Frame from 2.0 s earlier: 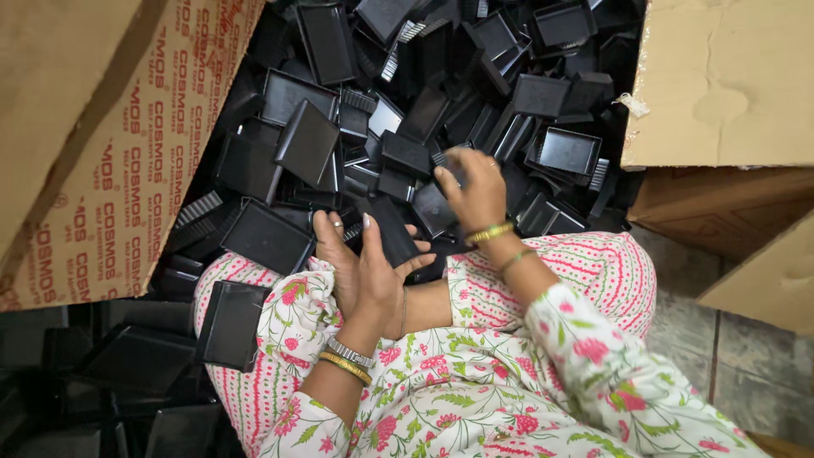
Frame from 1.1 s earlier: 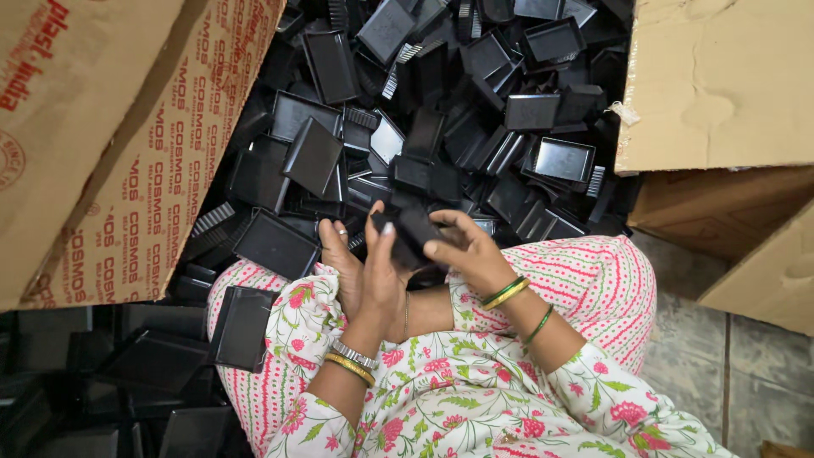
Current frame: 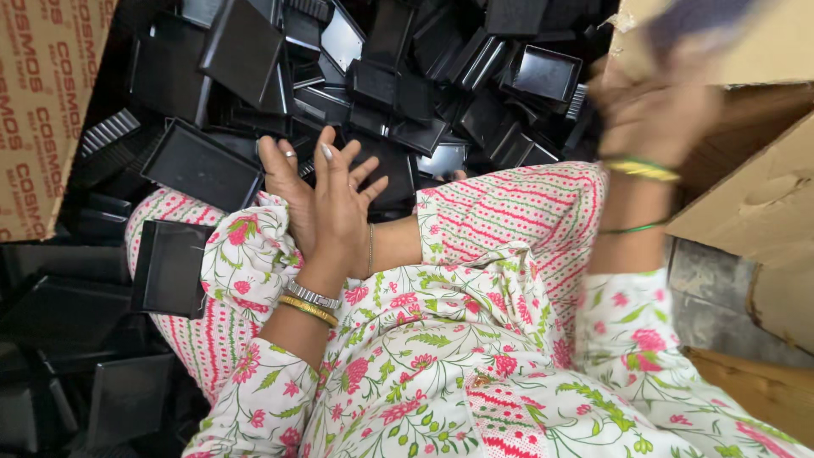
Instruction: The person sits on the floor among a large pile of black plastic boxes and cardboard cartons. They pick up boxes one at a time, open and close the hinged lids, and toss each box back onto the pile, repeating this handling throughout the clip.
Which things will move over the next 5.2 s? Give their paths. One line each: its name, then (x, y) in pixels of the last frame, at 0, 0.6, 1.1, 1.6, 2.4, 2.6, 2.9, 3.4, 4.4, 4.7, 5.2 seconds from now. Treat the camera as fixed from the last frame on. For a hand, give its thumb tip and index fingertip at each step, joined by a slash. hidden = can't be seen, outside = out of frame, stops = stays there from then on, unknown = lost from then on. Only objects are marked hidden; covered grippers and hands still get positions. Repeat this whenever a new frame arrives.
black plastic box half: hidden (414, 80) (354, 160) (361, 155) (401, 176) (498, 83) hidden hidden hidden hidden hidden
black plastic box half: (374, 84) (374, 84) (374, 84) (392, 82) (406, 171) (499, 79) hidden hidden hidden hidden hidden
black plastic box half: hidden hidden hidden hidden (421, 128) (421, 128) (421, 128) (405, 123) (364, 162) (356, 154) (388, 157)
black ribbed box half: hidden hidden hidden hidden (371, 108) (371, 108) (371, 108) (371, 108) (390, 73) (398, 161) (394, 151)
left hand: (319, 153)/(333, 133) (335, 159)/(341, 141) (320, 153)/(344, 139) (345, 150)/(322, 123) (365, 153)/(377, 140) (301, 146)/(357, 133) (305, 150)/(332, 131) (341, 154)/(343, 139) (326, 147)/(302, 132) (343, 149)/(338, 118) (399, 167)/(370, 117)
right hand: (659, 56)/(649, 51) (403, 96)/(421, 103) (388, 101)/(393, 61) (391, 119)/(402, 78) (421, 195)/(415, 167) (530, 109)/(522, 108) (543, 59)/(550, 50) (417, 150)/(427, 123) (396, 116)/(399, 98) (417, 155)/(404, 119) (404, 180)/(399, 132)

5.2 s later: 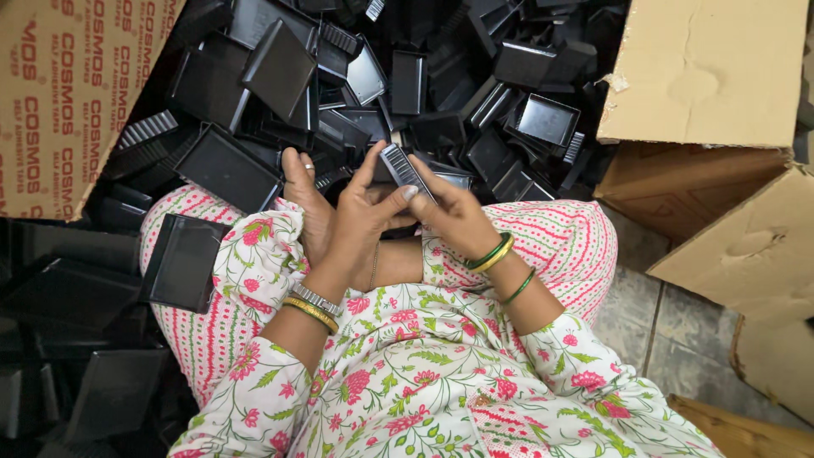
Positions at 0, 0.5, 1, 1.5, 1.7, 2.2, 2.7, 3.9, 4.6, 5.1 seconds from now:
black plastic box half: (401, 181) (539, 102) hidden hidden hidden hidden hidden hidden hidden hidden
black ribbed box half: (407, 176) (541, 97) hidden hidden hidden hidden hidden hidden hidden hidden
black plastic box half: (436, 130) (436, 130) (436, 130) (365, 170) (365, 173) (382, 188) (385, 179) hidden hidden hidden
black ribbed box half: (407, 83) (407, 83) (407, 83) (407, 83) (399, 103) (417, 150) (410, 172) hidden hidden hidden
black ribbed box half: (280, 70) (280, 70) (280, 70) (280, 70) (280, 70) (280, 70) (280, 70) (280, 70) (280, 70) (264, 103)
left hand: (409, 191)/(385, 144) (372, 176)/(377, 159) (367, 179)/(372, 165) (364, 172)/(382, 168) (366, 178)/(372, 158) (330, 168)/(344, 152) (387, 180)/(372, 144) (346, 171)/(328, 156) (334, 169)/(353, 149) (320, 175)/(331, 154)
right hand: (412, 204)/(411, 160) (555, 131)/(547, 130) (439, 131)/(452, 97) (400, 128)/(397, 119) (392, 125)/(390, 98) (447, 146)/(445, 130) (418, 204)/(411, 167) (445, 167)/(447, 146) (375, 213)/(386, 164) (297, 142)/(261, 66)

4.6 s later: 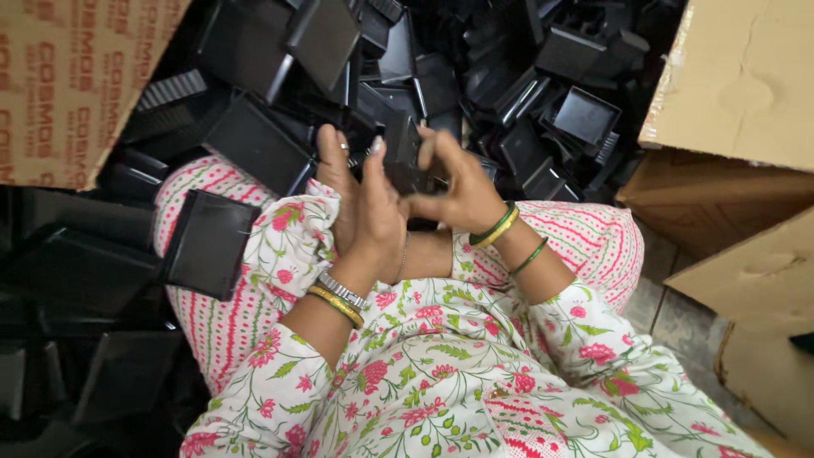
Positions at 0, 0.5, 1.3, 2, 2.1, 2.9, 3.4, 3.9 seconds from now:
black ribbed box half: (323, 38) (297, 70) (440, 152) (457, 193) (442, 184) (446, 181) (478, 193) hidden
black plastic box half: hidden hidden hidden (409, 184) (412, 178) (435, 182) (477, 195) hidden
left hand: (363, 149)/(381, 128) (346, 153)/(354, 130) (415, 163)/(409, 153) (419, 168)/(432, 165) (405, 161)/(412, 145) (433, 180)/(425, 146) (425, 175)/(428, 158) (359, 154)/(358, 134)
right hand: (403, 201)/(420, 149) (327, 116)/(297, 26) (433, 189)/(443, 136) (435, 235)/(478, 157) (423, 227)/(457, 151) (434, 207)/(445, 156) (509, 192)/(500, 191) (457, 159)/(463, 156)

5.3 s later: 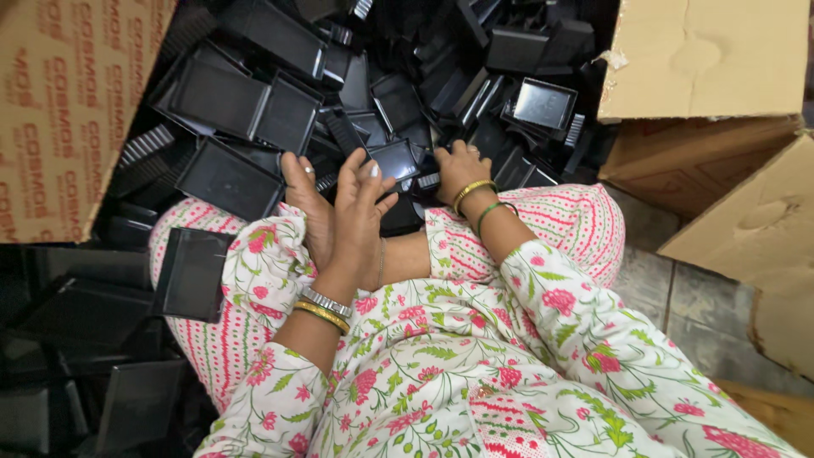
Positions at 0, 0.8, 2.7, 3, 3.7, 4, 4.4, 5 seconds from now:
black plastic box half: (393, 162) (393, 162) (673, 48) hidden hidden hidden hidden hidden
black ribbed box half: hidden (428, 173) (678, 43) hidden hidden hidden hidden hidden
black plastic box half: hidden hidden hidden hidden (390, 176) (389, 171) (401, 162) (414, 192)
black ribbed box half: hidden hidden hidden hidden hidden hidden (426, 153) (437, 172)
left hand: (366, 170)/(362, 157) (364, 173)/(363, 158) (340, 172)/(344, 155) (332, 180)/(319, 164) (383, 176)/(383, 167) (366, 180)/(354, 166) (380, 175)/(368, 158) (410, 190)/(404, 155)
right hand: (445, 188)/(437, 158) (445, 189)/(432, 166) (636, 95)/(616, 82) (461, 104)/(463, 107) (400, 212)/(388, 146) (412, 176)/(384, 138) (404, 167)/(418, 119) (435, 182)/(436, 152)

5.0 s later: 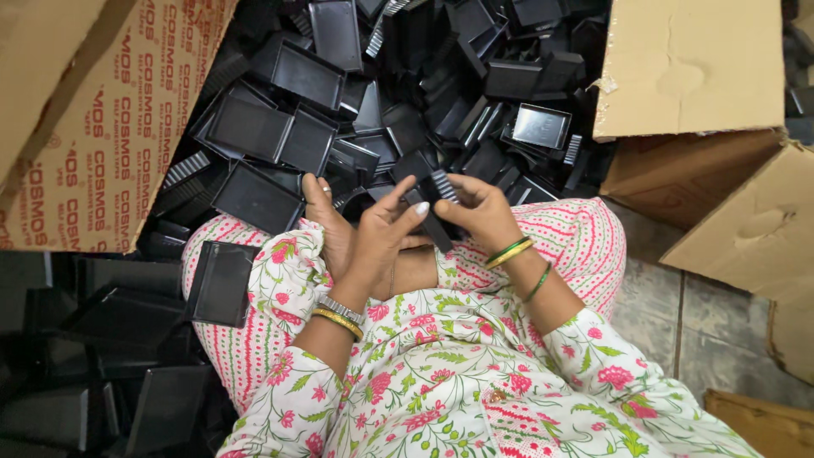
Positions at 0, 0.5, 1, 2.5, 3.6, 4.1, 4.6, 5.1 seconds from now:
black plastic box half: (422, 210) (418, 210) (708, 50) hidden hidden hidden hidden hidden
black ribbed box half: (444, 191) (423, 206) (714, 46) hidden hidden hidden hidden hidden
left hand: (419, 207)/(413, 176) (413, 209)/(408, 182) (391, 212)/(397, 200) (403, 224)/(407, 220) (376, 242)/(370, 237) (388, 225)/(381, 208) (406, 263)/(399, 259) (315, 242)/(305, 236)
right hand: (442, 199)/(443, 172) (413, 228)/(421, 191) (728, 64)/(710, 67) (498, 248)/(492, 218) (400, 246)/(399, 223) (396, 201)/(386, 179) (404, 196)/(401, 154) (407, 199)/(407, 168)

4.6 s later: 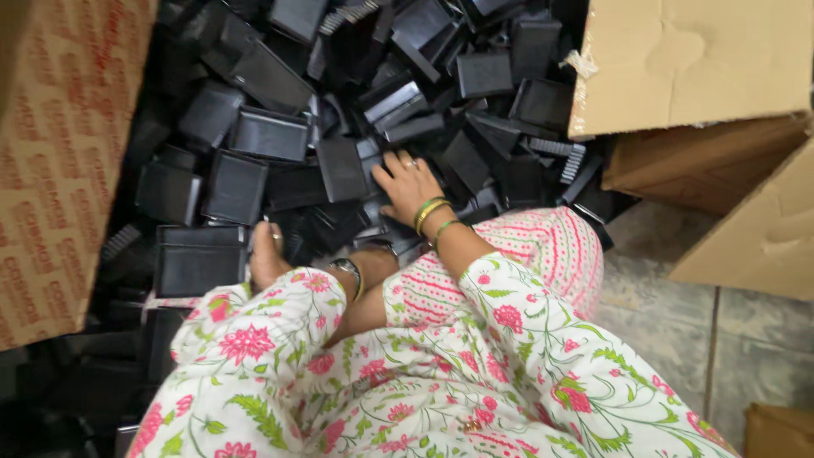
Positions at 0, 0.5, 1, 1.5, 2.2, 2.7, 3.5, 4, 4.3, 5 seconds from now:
left hand: (394, 279)/(390, 274) (300, 267)/(293, 260) (287, 271)/(279, 262) (286, 271)/(276, 259) (378, 366)/(381, 342) (387, 376)/(378, 378) (357, 354)/(362, 351) (333, 247)/(281, 206) (332, 243)/(297, 212) (379, 292)/(355, 292)
right hand: (386, 210)/(375, 167) (388, 213)/(384, 182) (389, 216)/(386, 185) (389, 214)/(383, 185) (402, 348)/(391, 328) (395, 327)/(398, 323) (448, 235)/(446, 213) (361, 253)/(405, 260) (373, 254)/(416, 265) (391, 288)/(412, 281)

